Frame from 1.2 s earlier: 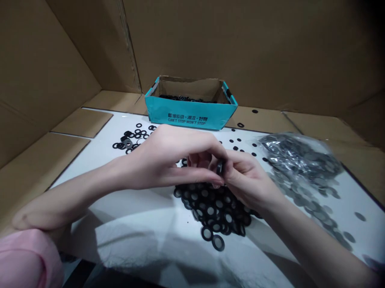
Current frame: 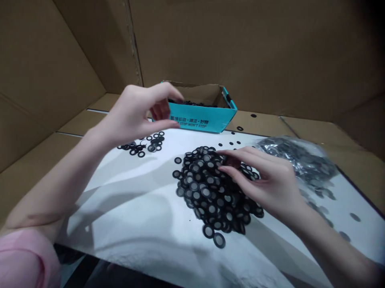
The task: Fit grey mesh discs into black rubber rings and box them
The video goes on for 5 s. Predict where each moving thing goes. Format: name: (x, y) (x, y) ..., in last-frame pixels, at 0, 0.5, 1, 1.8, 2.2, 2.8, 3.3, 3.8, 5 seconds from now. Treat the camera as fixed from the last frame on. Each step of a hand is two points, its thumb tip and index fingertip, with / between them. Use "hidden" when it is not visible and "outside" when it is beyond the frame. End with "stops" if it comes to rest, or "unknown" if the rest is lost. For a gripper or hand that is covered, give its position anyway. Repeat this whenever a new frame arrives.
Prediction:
black rubber ring: hidden hidden hidden (155, 135) (187, 149) (208, 171) (207, 173) (210, 175) (212, 182)
grey mesh disc: hidden hidden hidden (278, 176) (249, 170) (211, 170) (207, 172) (210, 175) (212, 182)
left hand: (179, 126)/(179, 104) (152, 145)/(148, 143) (148, 145)/(147, 145) (154, 140)/(153, 139) (185, 152)/(180, 150) (207, 174)/(203, 174) (209, 172)/(204, 175) (206, 175)/(199, 178) (209, 180)/(202, 183)
right hand: (224, 165)/(218, 156) (233, 173)/(227, 160) (287, 192)/(287, 187) (282, 176)/(286, 178) (247, 172)/(254, 166) (207, 171)/(217, 167) (202, 175)/(208, 183) (204, 183)/(212, 193) (206, 189)/(209, 198)

